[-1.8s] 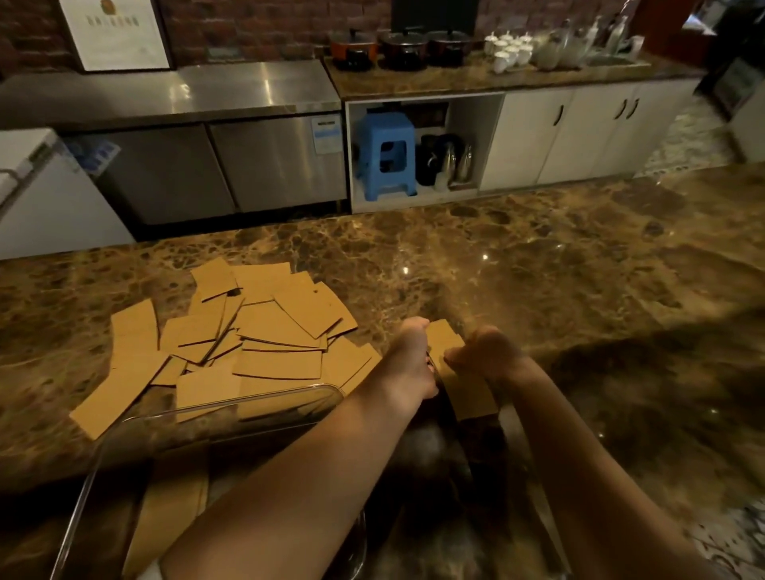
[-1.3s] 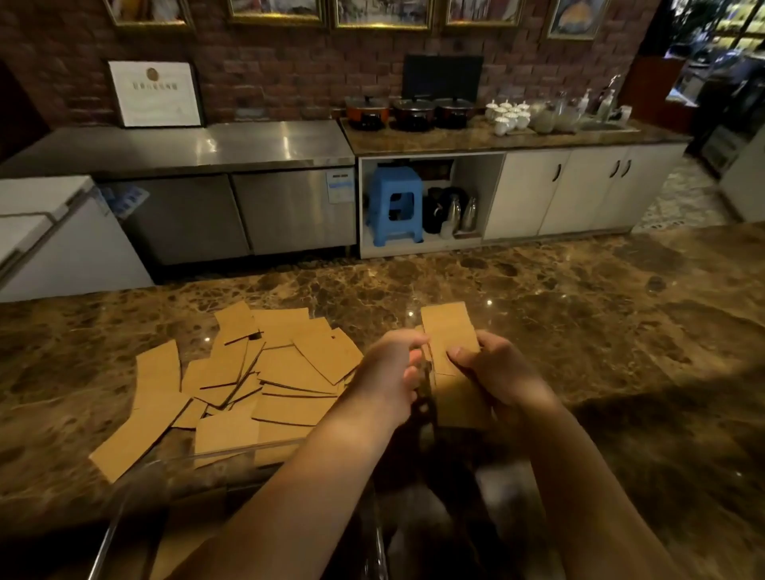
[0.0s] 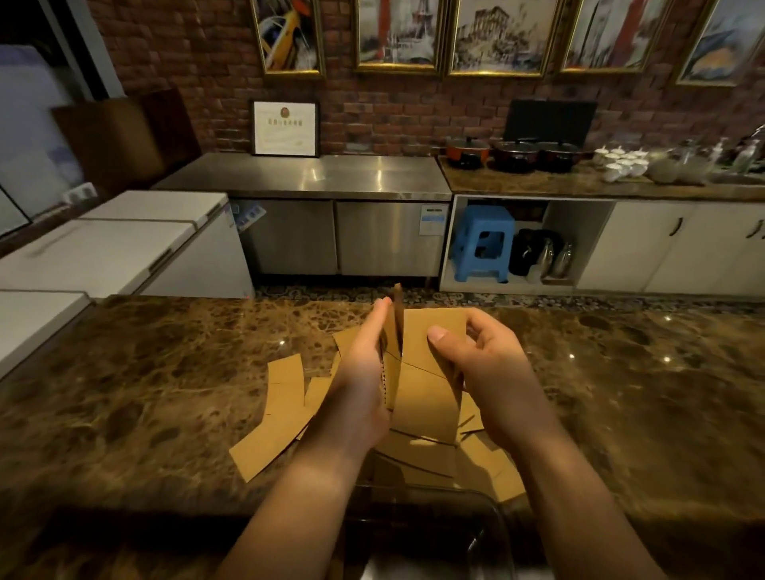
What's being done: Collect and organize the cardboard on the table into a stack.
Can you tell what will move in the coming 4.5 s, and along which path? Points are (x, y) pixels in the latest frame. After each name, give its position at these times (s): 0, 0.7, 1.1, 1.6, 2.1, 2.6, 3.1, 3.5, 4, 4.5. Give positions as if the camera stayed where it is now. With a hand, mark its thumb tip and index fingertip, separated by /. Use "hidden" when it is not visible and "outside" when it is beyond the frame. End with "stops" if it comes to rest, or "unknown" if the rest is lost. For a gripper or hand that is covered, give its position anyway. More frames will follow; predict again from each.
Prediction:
stack of brown cardboard sleeves: (409, 365) (413, 382) (357, 384) (368, 388) (371, 385) (371, 372) (373, 373) (376, 361) (371, 355) (369, 359)
handful of brown cardboard sleeves: (440, 393) (440, 393) (440, 393) (435, 379) (483, 363) (473, 325) (459, 316) (472, 308) (468, 316) (421, 326)
left hand: (386, 299)/(415, 303) (409, 337)/(426, 318) (359, 359)/(364, 334) (367, 355)/(377, 337) (366, 350)/(370, 335) (377, 339)/(369, 319) (376, 319)/(376, 309) (393, 349)/(374, 299) (386, 339)/(357, 296) (343, 291)/(383, 306)
right hand: (432, 324)/(427, 318) (421, 337)/(437, 327) (465, 363)/(482, 357) (425, 403)/(454, 399) (493, 358)/(506, 352) (491, 314)/(502, 307) (479, 306)/(484, 301) (485, 306)/(486, 301) (465, 315)/(453, 309) (440, 339)/(435, 326)

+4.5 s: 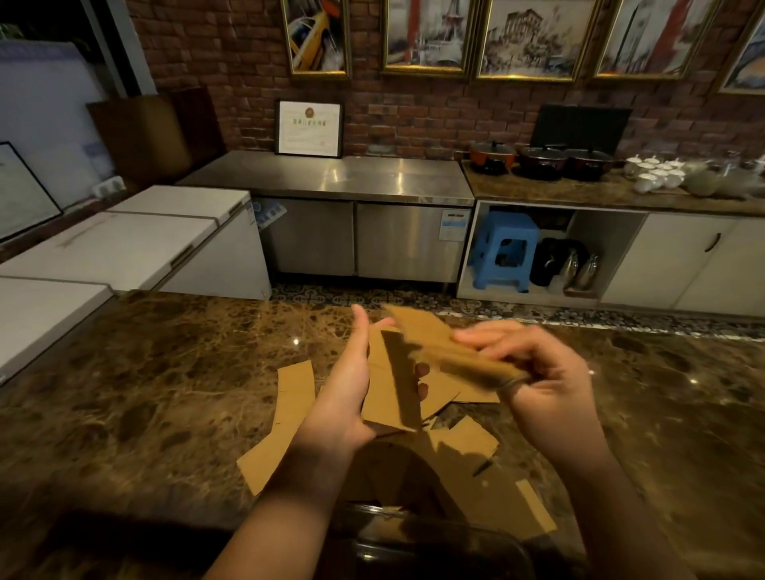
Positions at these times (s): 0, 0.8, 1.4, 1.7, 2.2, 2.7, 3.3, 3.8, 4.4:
stack of brown cardboard sleeves: (392, 378) (391, 369) (400, 367) (398, 378) (381, 372) (389, 384) (399, 378) (414, 392) (351, 374)
handful of brown cardboard sleeves: (454, 350) (474, 343) (471, 343) (467, 318) (447, 371) (474, 355) (455, 367) hidden hidden
left hand: (368, 304)/(409, 321) (401, 332)/(402, 302) (418, 350)/(400, 304) (406, 330)/(405, 320) (392, 350)/(413, 309) (387, 321)/(400, 321) (387, 329)/(407, 319) (403, 328)/(425, 323) (337, 337)/(343, 332)
right hand: (474, 365)/(472, 353) (492, 337)/(481, 324) (484, 341)/(478, 330) (479, 352)/(480, 325) (480, 384)/(443, 344) (497, 333)/(449, 337) (457, 365)/(442, 338) (416, 379)/(433, 352) (439, 376)/(456, 360)

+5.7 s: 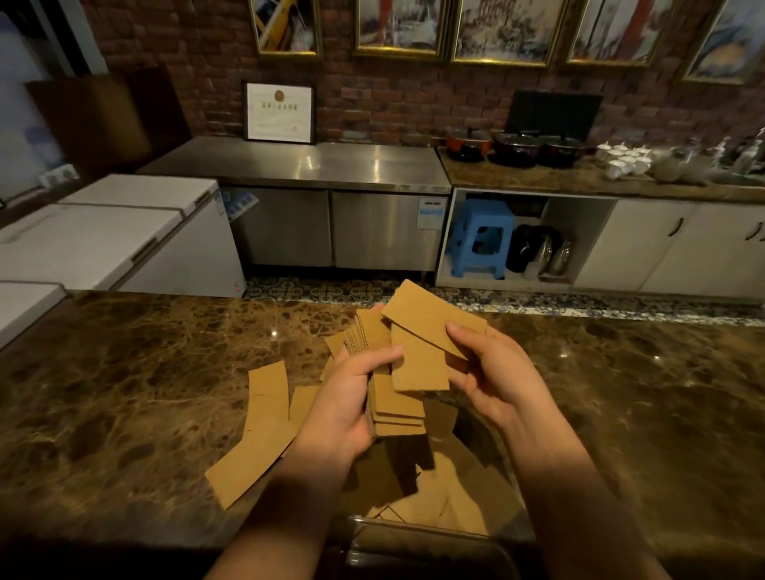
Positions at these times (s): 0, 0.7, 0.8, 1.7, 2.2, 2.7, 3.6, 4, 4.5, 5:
stack of brown cardboard sleeves: (387, 380) (382, 395) (386, 399) (365, 375) (369, 371) (363, 376) (331, 383) (311, 377) (290, 383) (301, 379)
pair of brown cardboard sleeves: (430, 329) (460, 299) (450, 296) (421, 301) (379, 346) hidden hidden hidden hidden hidden
pair of brown cardboard sleeves: hidden hidden hidden hidden hidden hidden (428, 427) (434, 403) (349, 355) (376, 347)
left hand: (405, 354)/(396, 313) (401, 392)/(420, 359) (407, 395)/(427, 372) (363, 334)/(374, 302) (339, 308)/(367, 303) (350, 340)/(365, 313) (317, 338)/(329, 325) (299, 336)/(306, 320) (278, 344)/(286, 327) (293, 339)/(300, 321)
right hand: (445, 329)/(441, 322) (471, 296)/(444, 287) (465, 295)/(435, 286) (455, 304)/(447, 295) (403, 381)/(380, 346) (373, 410)/(366, 358) (416, 442)/(448, 405) (430, 394)/(451, 367) (335, 356)/(365, 335) (370, 337)/(371, 326)

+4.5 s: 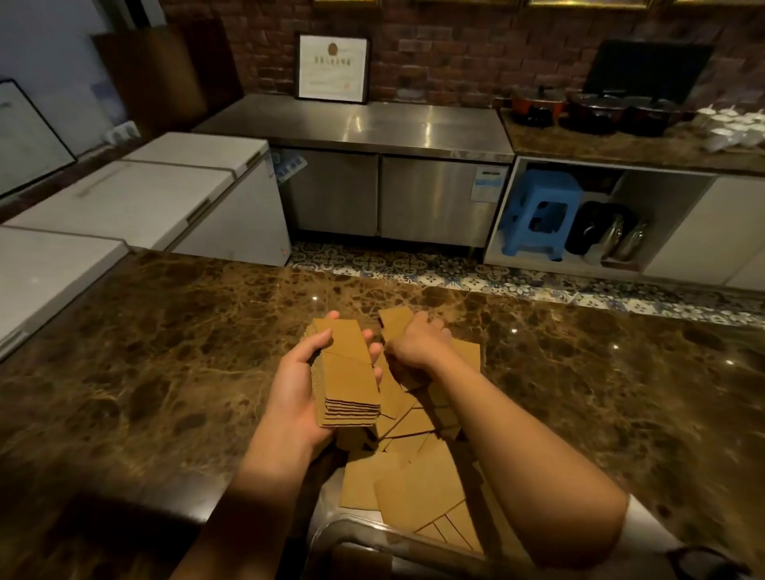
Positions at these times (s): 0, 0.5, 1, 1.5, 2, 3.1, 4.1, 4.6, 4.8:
stack of brown cardboard sleeves: (345, 372) (358, 367) (436, 376) (441, 372) (504, 367) (560, 402) (554, 402) (571, 382) (586, 368)
pair of brown cardboard sleeves: (404, 341) (442, 341) (519, 401) (563, 391) hidden hidden hidden hidden hidden
left hand: (335, 329)/(344, 309) (352, 326)/(360, 305) (454, 358)/(449, 307) (427, 310)/(450, 311) (536, 347)/(533, 299) (548, 355)/(554, 370) (538, 361)/(553, 362) (570, 349)/(548, 329) (591, 410)/(561, 331)
right hand: (389, 342)/(422, 320) (437, 330)/(437, 316) (509, 356)/(492, 350) (559, 425)/(576, 411) (549, 398)/(547, 408) (570, 398)/(593, 382) (580, 391)/(592, 369) (579, 405)/(600, 385) (605, 413)/(637, 372)

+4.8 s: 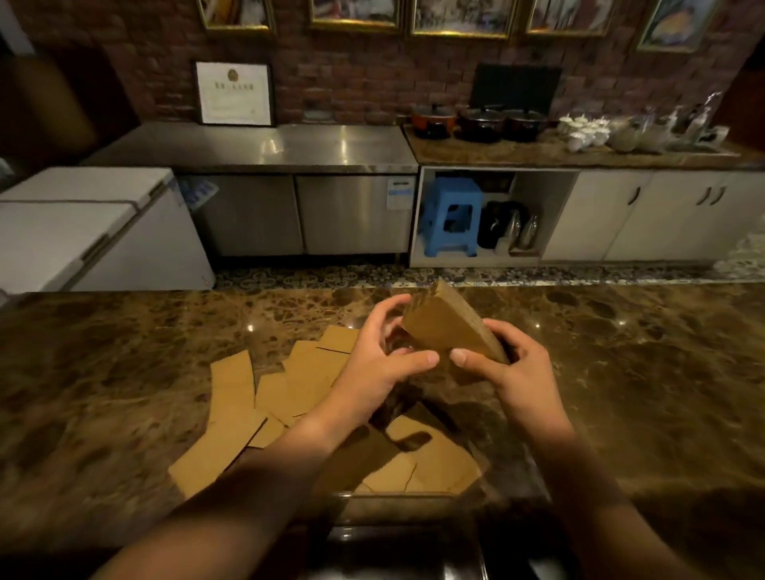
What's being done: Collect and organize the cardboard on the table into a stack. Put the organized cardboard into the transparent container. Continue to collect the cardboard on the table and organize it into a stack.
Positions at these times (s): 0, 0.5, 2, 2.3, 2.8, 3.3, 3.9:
stack of brown cardboard sleeves: (452, 328) (338, 511) outside stops
stack of brown cardboard sleeves: hidden hidden (334, 467) (350, 446) (345, 427) (344, 325) (323, 323)
left hand: (441, 353)/(418, 298) (337, 497)/(322, 450) (306, 428)/(311, 401) (358, 457)/(347, 410) (351, 412)/(334, 388) (307, 304)/(334, 285) (299, 302)/(309, 278)
right hand: (450, 354)/(468, 317) (339, 535)/(346, 455) (400, 433)/(400, 453) (349, 472)/(379, 428) (350, 435)/(349, 414) (359, 329)/(359, 297) (414, 311)/(403, 300)

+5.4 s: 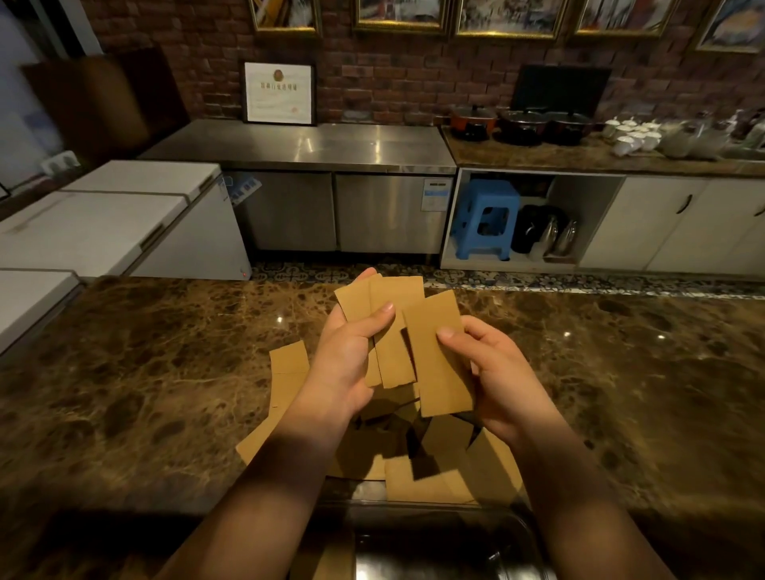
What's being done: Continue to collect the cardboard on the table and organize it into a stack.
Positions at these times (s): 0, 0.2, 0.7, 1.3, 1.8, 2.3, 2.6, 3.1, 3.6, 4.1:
stack of brown cardboard sleeves: (403, 341) (400, 336) (388, 340) (382, 343) (391, 349) (387, 375) (374, 371) (399, 359) (375, 321) (383, 330)
handful of brown cardboard sleeves: (448, 475) (448, 475) (448, 475) (448, 475) (448, 475) (450, 471) (473, 413) (447, 328) (411, 346) (459, 338)
left hand: (389, 305)/(372, 272) (382, 305)/(359, 273) (362, 283)/(397, 281) (372, 301)/(387, 286) (393, 324)/(387, 292) (390, 348)/(396, 325) (376, 338)/(381, 317) (374, 285)/(438, 311) (399, 289)/(382, 275) (377, 288)/(390, 270)
right hand: (440, 327)/(425, 323) (444, 317)/(440, 315) (459, 310)/(443, 305) (452, 327)/(461, 317) (450, 358)/(432, 343) (454, 480)/(500, 424) (484, 412)/(493, 394) (453, 319)/(455, 280) (425, 381)/(378, 313) (467, 311)/(471, 279)

